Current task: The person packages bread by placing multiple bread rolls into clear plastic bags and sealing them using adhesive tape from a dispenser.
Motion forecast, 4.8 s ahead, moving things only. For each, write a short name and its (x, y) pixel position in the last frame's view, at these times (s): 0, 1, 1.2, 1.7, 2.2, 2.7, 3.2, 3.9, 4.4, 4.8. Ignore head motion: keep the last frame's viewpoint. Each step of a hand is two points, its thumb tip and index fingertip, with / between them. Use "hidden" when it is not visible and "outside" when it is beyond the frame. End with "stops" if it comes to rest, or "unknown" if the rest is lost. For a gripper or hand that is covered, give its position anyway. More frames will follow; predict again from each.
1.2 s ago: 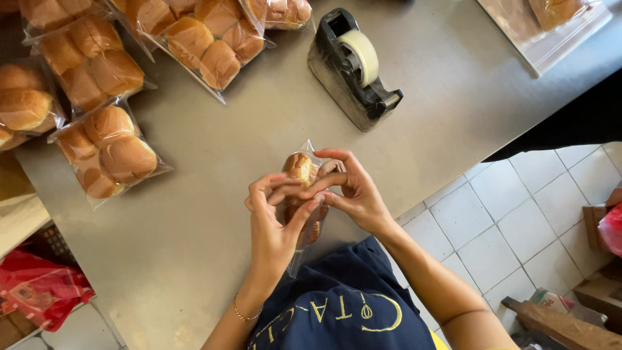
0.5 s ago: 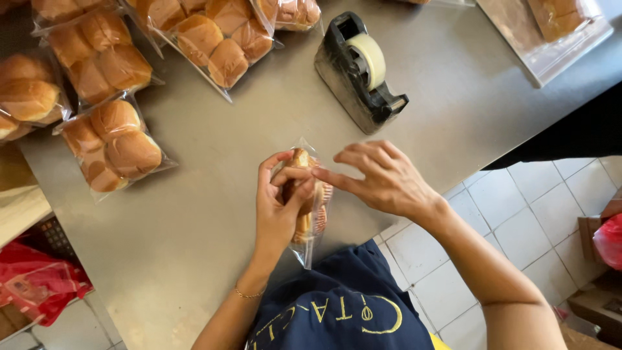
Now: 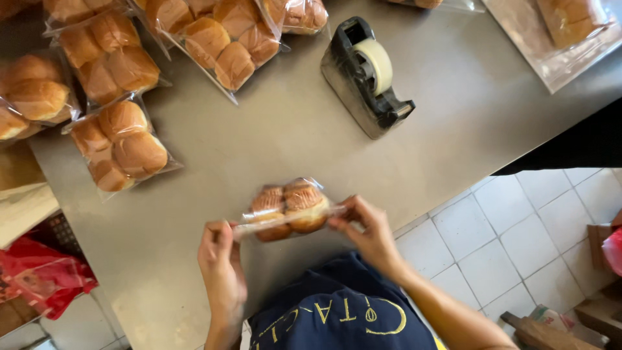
clear plastic bag of bread rolls: (288, 211) (279, 222) (284, 224) (291, 222) (299, 222) (298, 217) (297, 221) (297, 217) (280, 220) (296, 167)
left hand: (223, 231)/(231, 232) (287, 214)/(286, 218) (289, 212)/(294, 217) (300, 208)/(310, 215) (300, 218)/(303, 234) (314, 227)/(311, 230) (304, 229)/(308, 230) (313, 218)/(274, 182) (275, 170)/(278, 177) (211, 204)/(196, 185)
right hand: (329, 229)/(337, 222) (396, 111)/(399, 109) (407, 124)/(409, 129) (320, 204)/(317, 202) (320, 218)/(321, 216) (317, 224)/(319, 219) (315, 218)/(324, 194) (313, 218)/(311, 206) (340, 188)/(323, 171) (303, 179)/(309, 116)

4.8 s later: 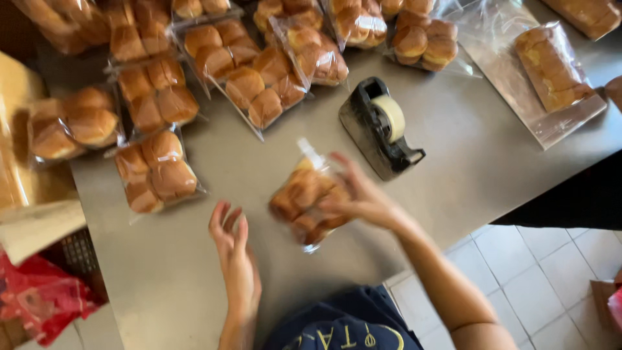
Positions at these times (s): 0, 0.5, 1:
clear plastic bag of bread rolls: (311, 201) (387, 26) (372, 61)
left hand: (240, 230)/(225, 211) (262, 253)/(262, 241) (247, 256)/(245, 247)
right hand: (327, 212)/(334, 157) (362, 35)/outside (488, 40)/(497, 53)

